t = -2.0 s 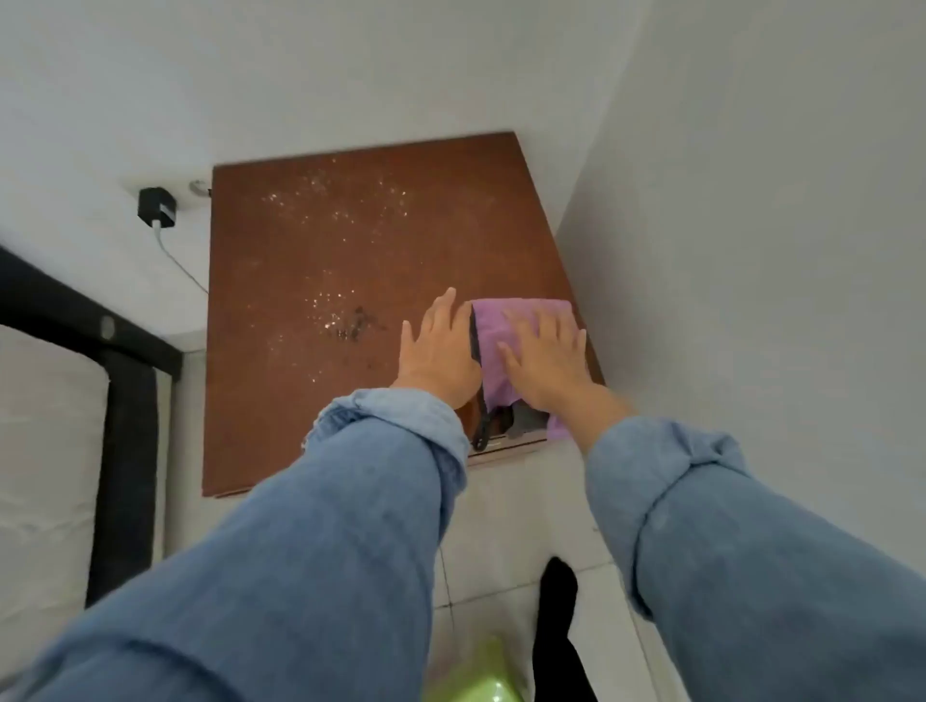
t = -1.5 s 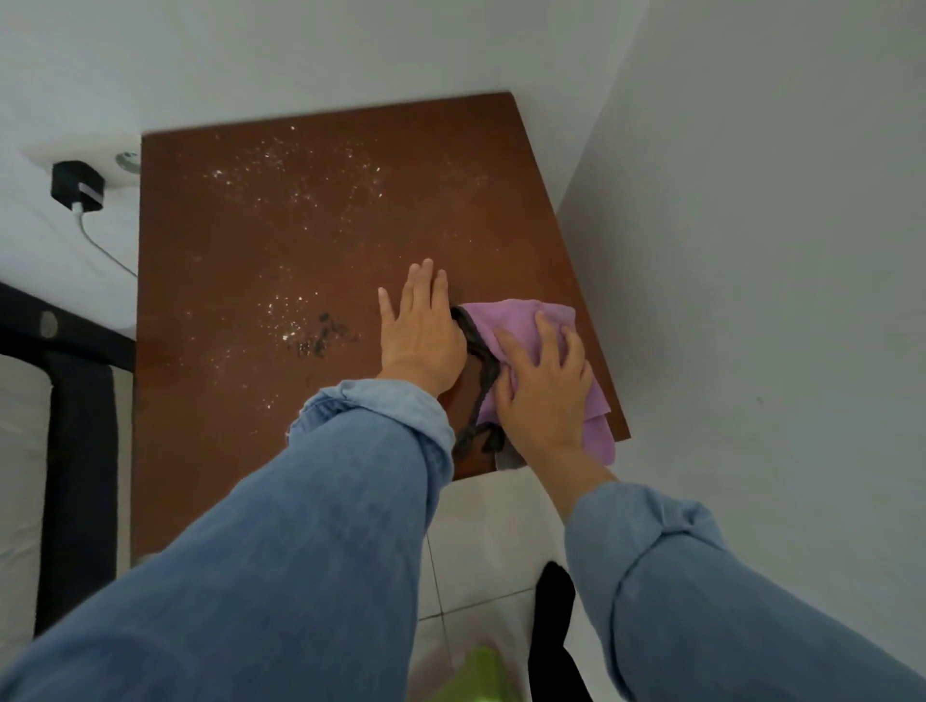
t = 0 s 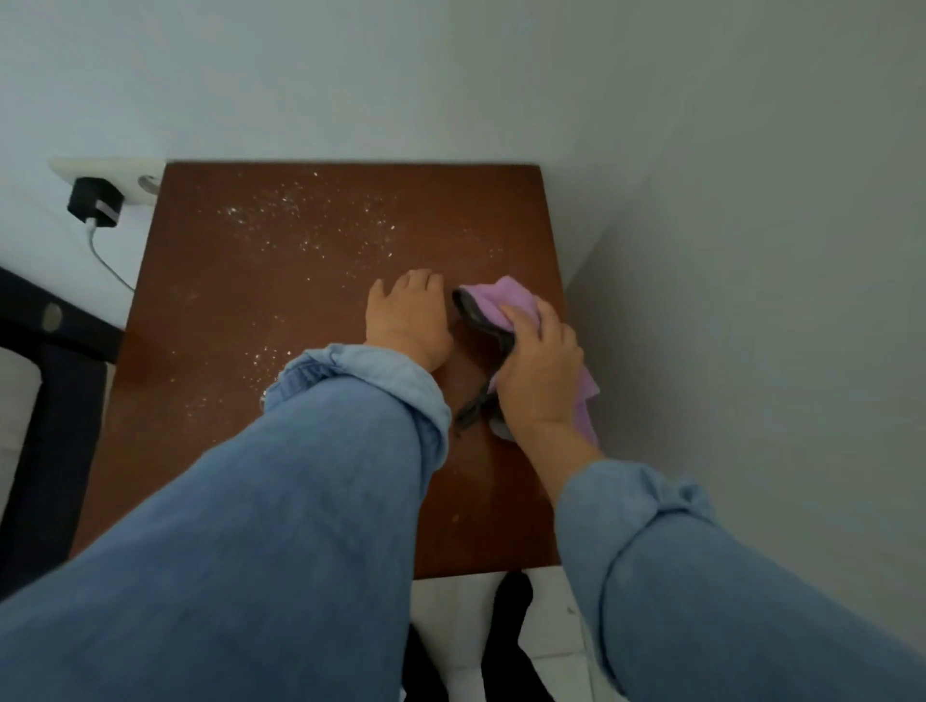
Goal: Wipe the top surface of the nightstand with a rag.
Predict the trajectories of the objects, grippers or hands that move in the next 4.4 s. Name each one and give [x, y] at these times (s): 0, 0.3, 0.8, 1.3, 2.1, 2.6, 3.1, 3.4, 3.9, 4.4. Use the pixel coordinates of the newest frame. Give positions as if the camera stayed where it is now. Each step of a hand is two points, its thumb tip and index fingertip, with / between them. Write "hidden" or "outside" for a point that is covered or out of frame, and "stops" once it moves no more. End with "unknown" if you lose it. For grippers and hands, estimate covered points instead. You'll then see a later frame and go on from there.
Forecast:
purple and gray rag: [527, 356] [516, 224] [499, 218] [526, 372] [527, 375] [543, 534] [543, 556] [505, 398] [443, 205] [434, 236]
left hand: [438, 315]/[437, 269] [449, 251]/[435, 218] [435, 250]/[427, 212] [430, 258]/[426, 219] [444, 397]/[429, 349] [447, 397]/[431, 351] [445, 402]/[433, 354] [430, 349]/[424, 343] [363, 276]/[359, 232] [356, 268]/[350, 224]
right hand: [507, 362]/[512, 304] [500, 232]/[488, 163] [486, 213]/[463, 180] [509, 369]/[488, 326] [512, 370]/[486, 332] [534, 546]/[505, 505] [541, 561]/[509, 524] [500, 384]/[472, 353] [439, 203]/[409, 140] [410, 228]/[386, 187]

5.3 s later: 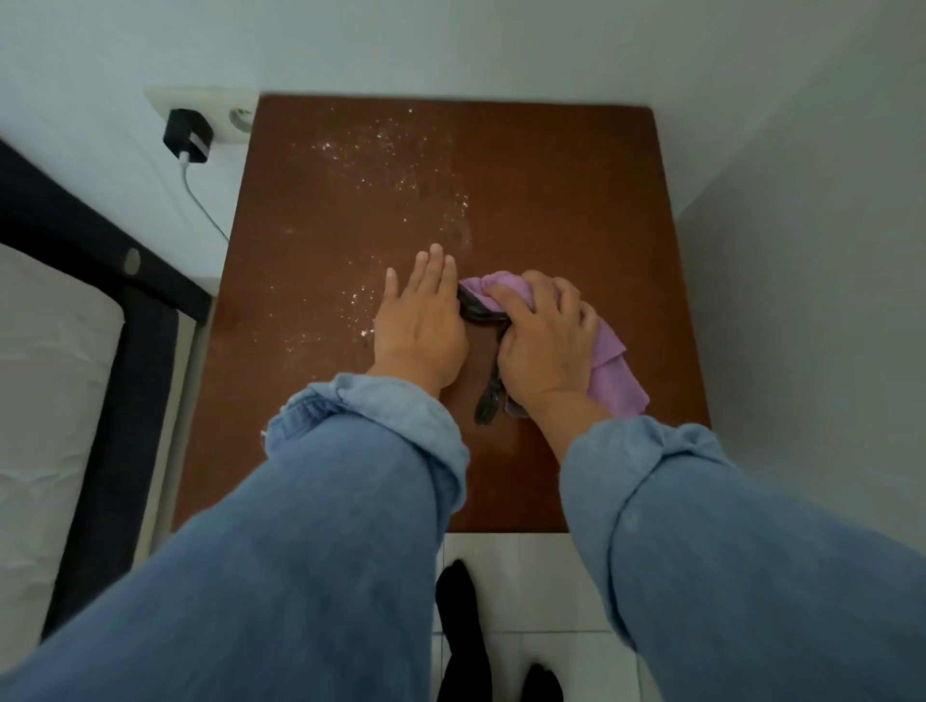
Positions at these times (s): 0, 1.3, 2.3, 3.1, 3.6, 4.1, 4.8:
purple and gray rag: [547, 343] [573, 586] [461, 156] [451, 285] [460, 322] [457, 332] [455, 449]
left hand: [448, 294]/[443, 246] [438, 371]/[430, 318] [371, 205]/[377, 164] [363, 214]/[369, 166] [363, 246]/[366, 193] [327, 344]/[330, 289] [332, 347]/[329, 293]
right hand: [515, 332]/[497, 294] [565, 600]/[536, 550] [441, 161]/[423, 92] [427, 273]/[406, 228] [432, 303]/[414, 259] [431, 321]/[406, 274] [427, 443]/[403, 391]

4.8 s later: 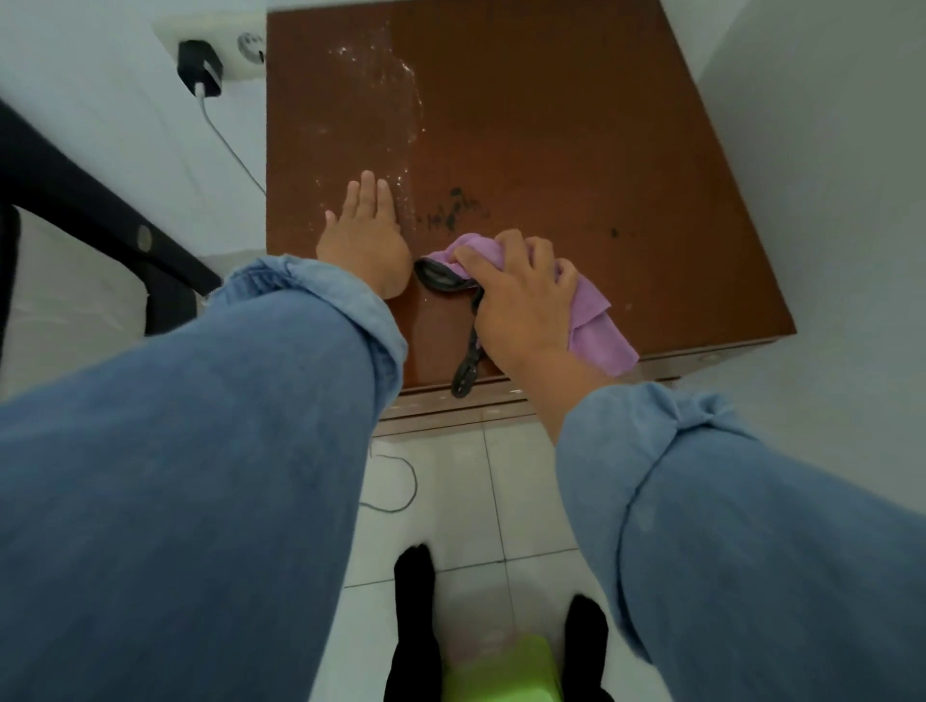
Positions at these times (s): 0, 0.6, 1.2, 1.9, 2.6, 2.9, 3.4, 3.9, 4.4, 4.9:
purple and gray rag: [521, 304] [521, 360] [438, 181] [415, 39] [420, 179] [422, 191] [414, 185] [438, 288] [441, 385] [430, 311]
left hand: [387, 224]/[375, 176] [381, 222]/[377, 175] [342, 160]/[329, 119] [338, 103]/[324, 61] [331, 101]/[320, 64] [327, 112]/[317, 74] [323, 240]/[310, 189] [325, 236]/[314, 191] stops
right hand: [493, 303]/[463, 255] [504, 360]/[485, 329] [430, 143]/[401, 110] [391, 34]/outside [389, 169]/[367, 132] [391, 177]/[368, 144] [388, 172]/[363, 137] [411, 284]/[381, 247] [429, 402]/[399, 364] [423, 281]/[392, 259]

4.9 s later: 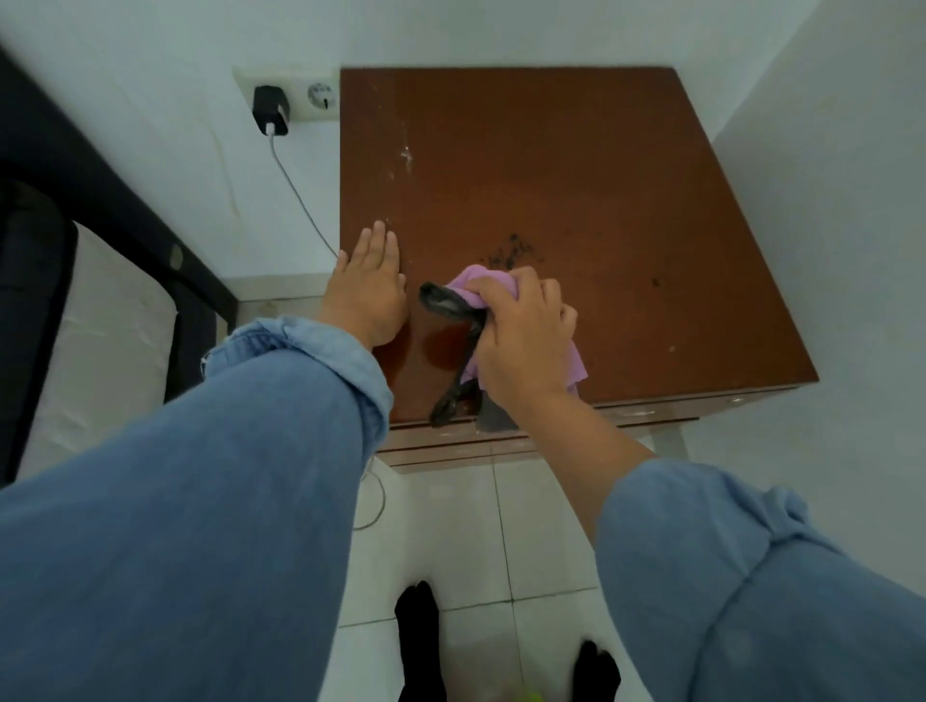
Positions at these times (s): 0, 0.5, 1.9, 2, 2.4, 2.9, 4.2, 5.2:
purple and gray rag: [502, 340] [452, 202] [411, 210] [413, 235] [415, 245] [409, 231] [432, 413] [508, 511]
left hand: [397, 271]/[386, 228] [363, 215]/[347, 178] [348, 227]/[324, 178] [347, 253]/[322, 203] [354, 321]/[330, 282] [344, 327]/[321, 278] [349, 379]/[307, 340] [473, 435]/[443, 482]
right hand: [498, 312]/[470, 291] [450, 164]/[420, 133] [374, 192]/[355, 168] [376, 217]/[359, 191] [387, 235]/[362, 199] [388, 221]/[361, 187] [402, 424]/[375, 380] [494, 529]/[496, 452]

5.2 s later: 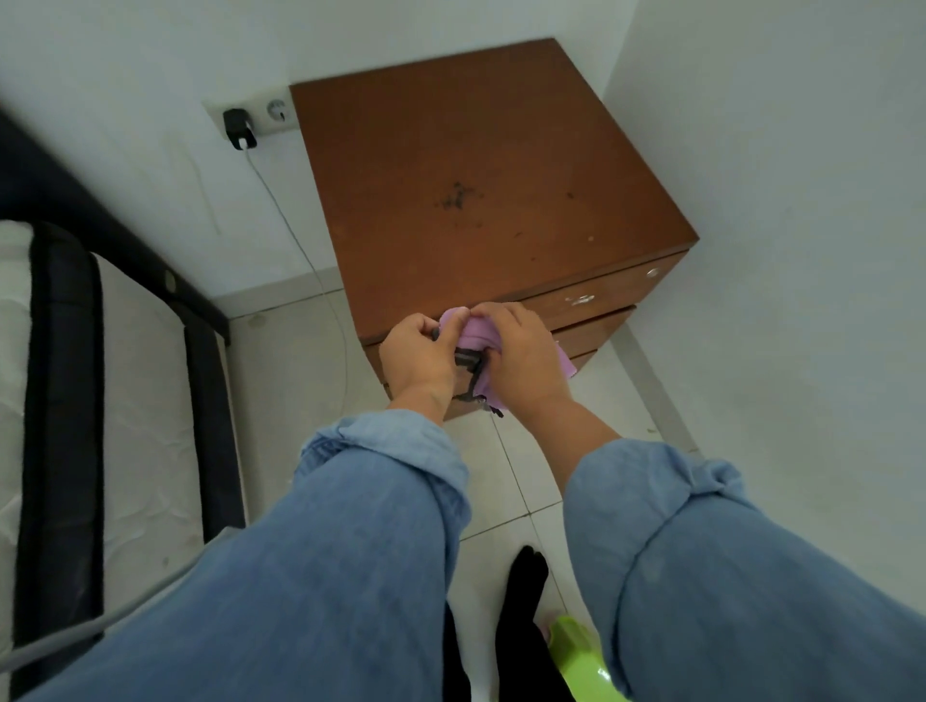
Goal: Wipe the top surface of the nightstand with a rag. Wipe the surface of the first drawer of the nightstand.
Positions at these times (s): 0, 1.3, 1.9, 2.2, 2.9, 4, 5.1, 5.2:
purple and gray rag: [495, 352] [614, 244] [516, 285] [469, 301] [396, 350] [582, 312] stops
left hand: [459, 303]/[445, 340] [530, 244]/[519, 216] [403, 265]/[396, 235] [385, 264]/[370, 233] [330, 309]/[319, 282] [451, 355]/[444, 320] [470, 327]/[459, 308] [472, 329]/[459, 308]
right hand: [488, 371]/[478, 316] [618, 223]/[604, 195] [517, 268]/[498, 243] [469, 285]/[451, 259] [379, 340]/[352, 317] [580, 314]/[559, 275] [583, 302]/[585, 281] [584, 303]/[582, 276]

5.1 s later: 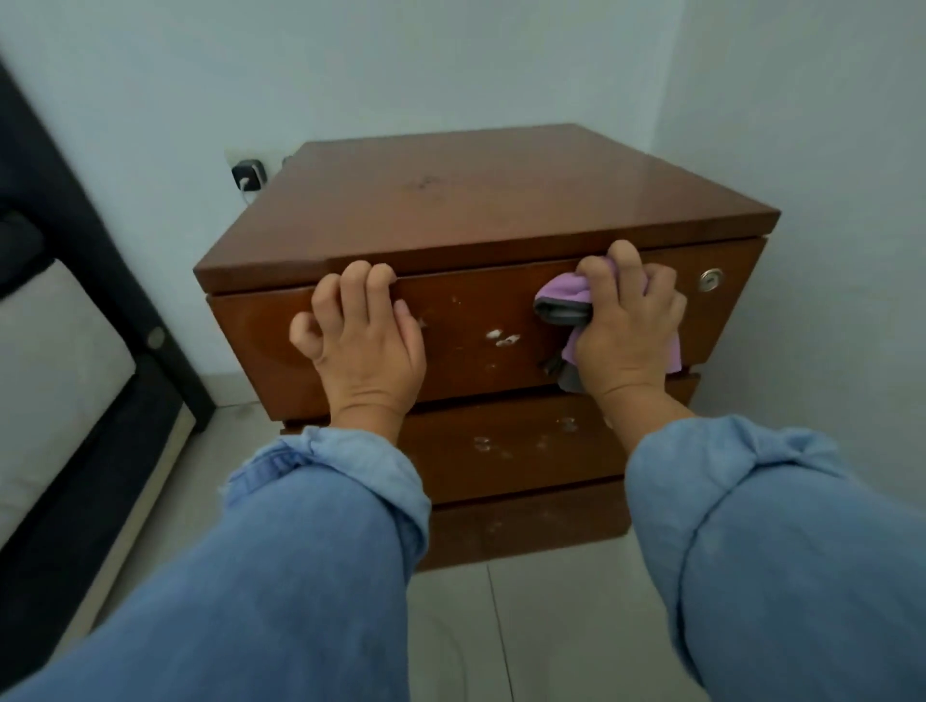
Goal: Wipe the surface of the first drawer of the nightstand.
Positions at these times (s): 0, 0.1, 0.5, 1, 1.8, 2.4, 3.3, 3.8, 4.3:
purple and gray rag: [600, 327] [602, 331] [644, 357] [705, 341] [716, 349] [758, 314] [593, 336] [596, 342] [430, 364]
brown wooden drawer with lock: [495, 330] [495, 330] [495, 330] [497, 332] [498, 346] [487, 349] [493, 348] [501, 344] [514, 346]
left hand: [396, 312]/[381, 278] [399, 315]/[381, 278] [351, 317]/[324, 279] [279, 280]/[212, 288] [269, 285]/[205, 308] [436, 311]/[414, 267] [447, 313]/[416, 273] [283, 332]/[268, 287] [288, 339]/[265, 284]
right hand: [595, 314]/[591, 265] [597, 316]/[588, 265] [661, 319]/[667, 240] [726, 281]/[782, 229] [735, 287]/[764, 253] [799, 234]/[780, 200] [589, 265]/[567, 256] [573, 279]/[556, 240] [398, 310]/[383, 271]

